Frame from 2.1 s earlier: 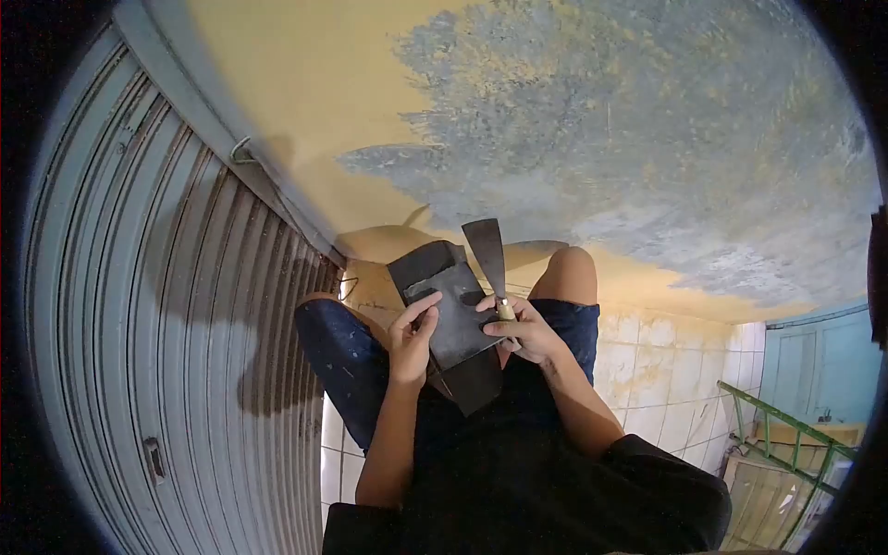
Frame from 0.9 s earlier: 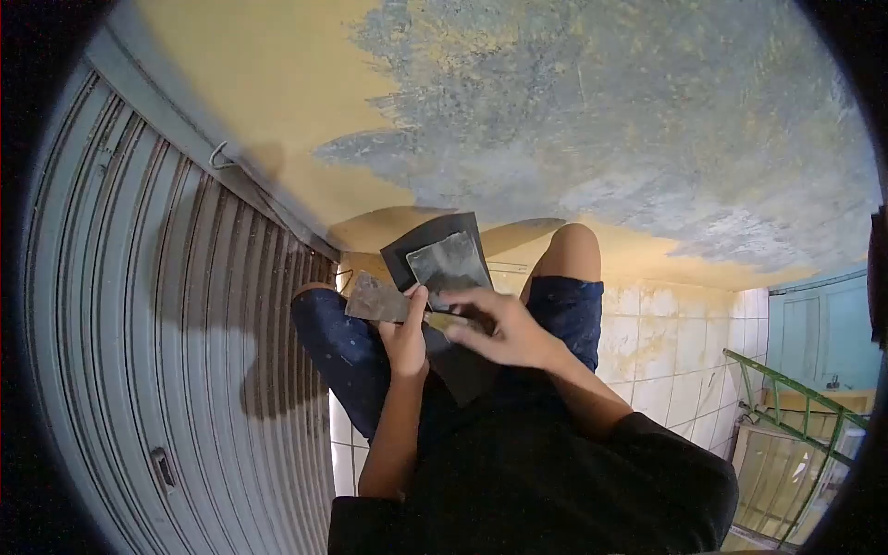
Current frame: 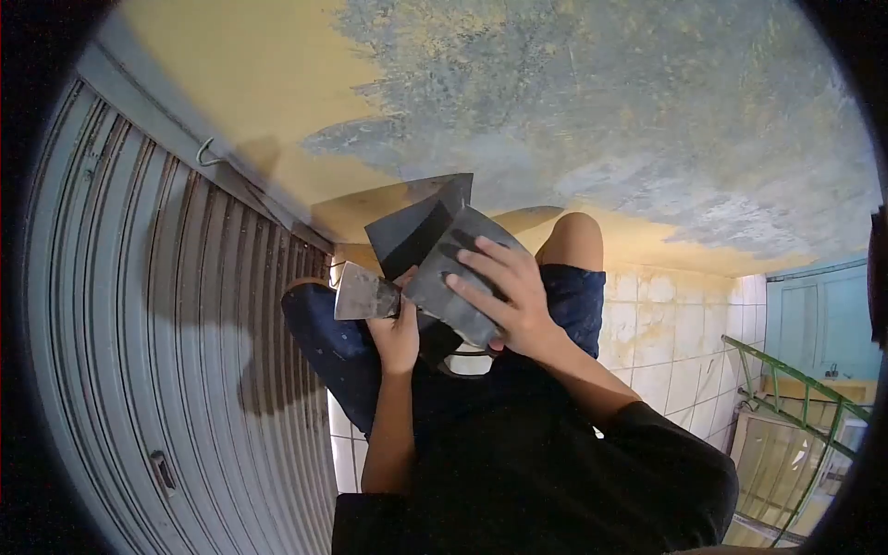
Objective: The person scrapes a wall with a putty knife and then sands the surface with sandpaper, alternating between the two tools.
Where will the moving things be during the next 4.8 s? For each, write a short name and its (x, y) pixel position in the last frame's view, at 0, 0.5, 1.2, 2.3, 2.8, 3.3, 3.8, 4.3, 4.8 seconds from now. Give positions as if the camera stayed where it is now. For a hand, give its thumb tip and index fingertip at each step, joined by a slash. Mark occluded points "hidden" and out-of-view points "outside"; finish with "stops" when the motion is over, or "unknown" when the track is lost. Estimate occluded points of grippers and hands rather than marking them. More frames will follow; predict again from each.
putty knife with cream handle: (393, 301) (392, 303) (371, 271) (367, 275) (367, 276) (360, 280) (370, 279) (371, 279) (386, 282)
small folded gray sandpaper: (466, 275) (449, 287) (555, 41) (473, 53) (452, 54) (463, 138) (453, 247) (426, 241) (417, 238)
large black sandpaper sheet: (433, 264) (442, 260) (412, 269) (400, 275) (396, 277) (395, 281) (400, 287) (422, 291) (441, 284)
left hand: (407, 287)/(406, 273) (408, 294)/(399, 276) (379, 245)/(391, 247) (371, 254)/(381, 255) (372, 256)/(381, 258) (367, 260)/(375, 260) (372, 255)/(385, 259) (384, 253)/(384, 253) (384, 249)/(395, 245)
right hand: (474, 305)/(453, 277) (455, 307)/(436, 281) (537, 55)/(515, 8) (454, 81)/(420, 37) (435, 90)/(385, 53) (474, 92)/(480, 88) (444, 236)/(451, 160) (455, 207)/(438, 196) (409, 287)/(443, 218)

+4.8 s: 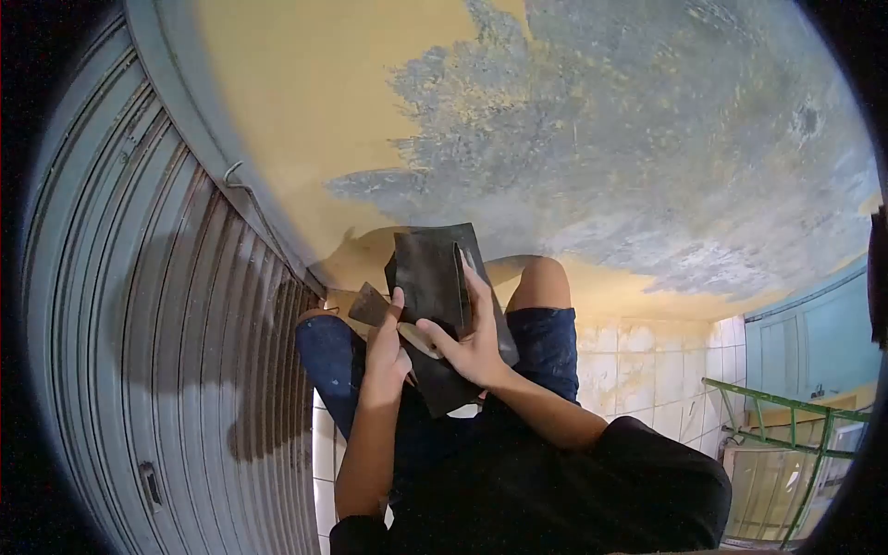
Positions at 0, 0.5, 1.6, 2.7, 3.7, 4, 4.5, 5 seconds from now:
small folded gray sandpaper: (430, 282) (446, 267) (517, 108) (503, 104) (500, 103) (514, 112) (519, 116) (528, 109)
large black sandpaper sheet: (447, 326) (447, 323) (439, 311) (429, 311) (424, 312) (427, 310) (420, 308) (418, 291)
left hand: (398, 291)/(404, 289) (420, 301)/(424, 310) (407, 304)/(412, 309) (402, 301)/(406, 306) (400, 305)/(404, 309) (396, 304)/(400, 309) (396, 301)/(403, 305) (400, 302)/(406, 302)
right hand: (425, 324)/(458, 264) (440, 274)/(447, 253) (481, 132)/(469, 91) (485, 143)/(458, 100) (482, 136)/(456, 98) (491, 143)/(464, 105) (490, 143)/(470, 102) (498, 138)/(476, 96)

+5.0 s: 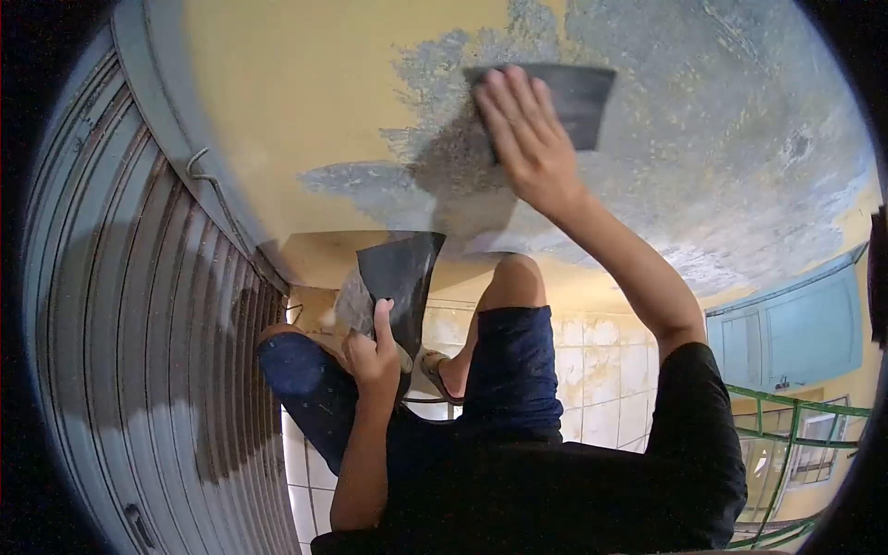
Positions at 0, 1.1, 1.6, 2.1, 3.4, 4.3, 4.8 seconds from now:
putty knife with cream handle: (369, 323) (375, 323) (373, 325) (371, 324) (349, 330) (352, 326) (354, 322)
small folded gray sandpaper: (541, 110) (507, 93) (507, 87) (500, 82) (516, 136) (514, 124) (502, 102)
left hand: (384, 308)/(388, 306) (394, 313)/(391, 307) (390, 313)/(387, 305) (388, 314)/(387, 306) (365, 314)/(370, 308) (370, 308)/(378, 306) (373, 305)/(381, 302)
right hand: (504, 137)/(488, 89) (478, 122)/(455, 76) (474, 119)/(455, 68) (468, 116)/(449, 63) (478, 148)/(460, 108) (483, 148)/(463, 106) (468, 130)/(448, 84)

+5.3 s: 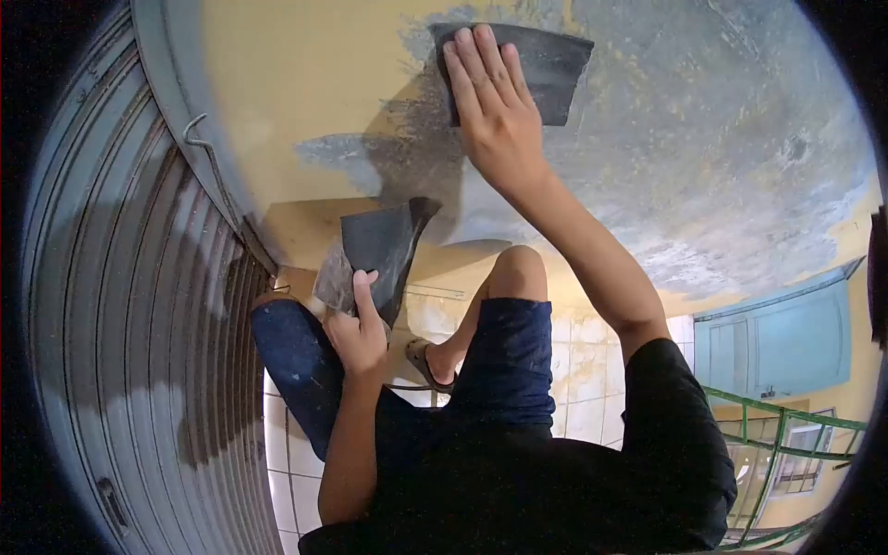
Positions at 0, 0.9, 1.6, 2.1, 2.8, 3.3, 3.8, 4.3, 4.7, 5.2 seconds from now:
putty knife with cream handle: (340, 294) (340, 298) (357, 294) (342, 294) (322, 303) (331, 302) stops
small folded gray sandpaper: (509, 75) (544, 84) (519, 85) (509, 122) (512, 90) (515, 111) (521, 137) (494, 125) (501, 133) (511, 108)
large black sandpaper sheet: (382, 258) (394, 268) (396, 260) (386, 265) (362, 266) stops
left hand: (361, 278)/(369, 278) (361, 277)/(371, 277) (377, 275)/(385, 278) (361, 278)/(368, 278) (343, 287)/(351, 284) (349, 282)/(358, 282) (346, 284)/(357, 286) (352, 285)/(358, 284) (349, 288)/(355, 286) (345, 288)/(350, 286)
right hand: (475, 100)/(460, 53) (505, 99)/(496, 53) (473, 112)/(464, 64) (469, 133)/(459, 90) (473, 113)/(462, 67) (474, 122)/(466, 78) (481, 145)/(473, 105) (455, 136)/(447, 93) (465, 142)/(456, 100) (474, 126)/(465, 82)

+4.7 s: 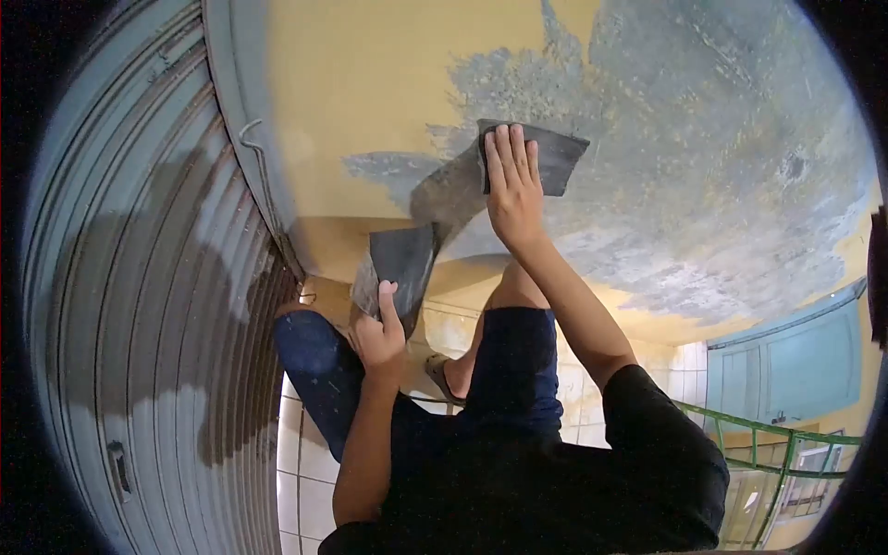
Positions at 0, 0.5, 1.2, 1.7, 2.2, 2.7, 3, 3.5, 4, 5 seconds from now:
putty knife with cream handle: (368, 302) (366, 305) (382, 304) (376, 305) (379, 303) (384, 297) (382, 295) (404, 295) (397, 297) (380, 304)
small folded gray sandpaper: (529, 160) (538, 138) (565, 150) (595, 145) (605, 142) (579, 132) (574, 124) (597, 130) (547, 112) (542, 159)
large black sandpaper sheet: (404, 272) (403, 274) (406, 266) (407, 268) (406, 265) (411, 261) (413, 263) (424, 261) (418, 260) (406, 263)
left hand: (387, 289)/(391, 289) (383, 290)/(386, 289) (401, 290)/(397, 287) (395, 292)/(396, 289) (399, 289)/(400, 289) (406, 284)/(405, 284) (406, 281)/(405, 282) (425, 283)/(420, 286) (416, 285)/(414, 286) (397, 291)/(397, 288)
right hand: (497, 166)/(491, 129) (506, 152)/(499, 114) (531, 154)/(528, 117) (555, 147)/(553, 110) (563, 147)/(568, 107) (544, 140)/(545, 100) (537, 129)/(540, 89) (556, 144)/(564, 102) (503, 129)/(505, 85) (508, 163)/(504, 127)

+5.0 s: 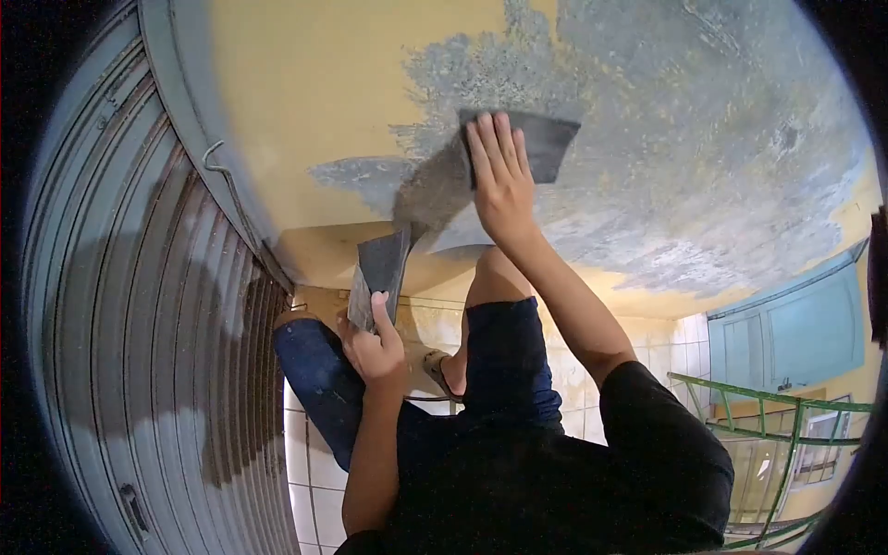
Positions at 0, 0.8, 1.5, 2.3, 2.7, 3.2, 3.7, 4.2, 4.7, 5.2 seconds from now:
small folded gray sandpaper: (516, 148) (504, 96) (570, 145) (500, 98) (560, 114) (580, 100) (485, 139) (586, 87) (491, 107) (539, 107)
right hand: (480, 157)/(472, 118) (467, 118)/(455, 76) (535, 151)/(528, 112) (466, 120)/(452, 73) (513, 128)/(514, 87) (530, 117)/(536, 68) (463, 145)/(448, 105) (518, 105)/(518, 61) (465, 136)/(446, 98) (504, 120)/(498, 77)

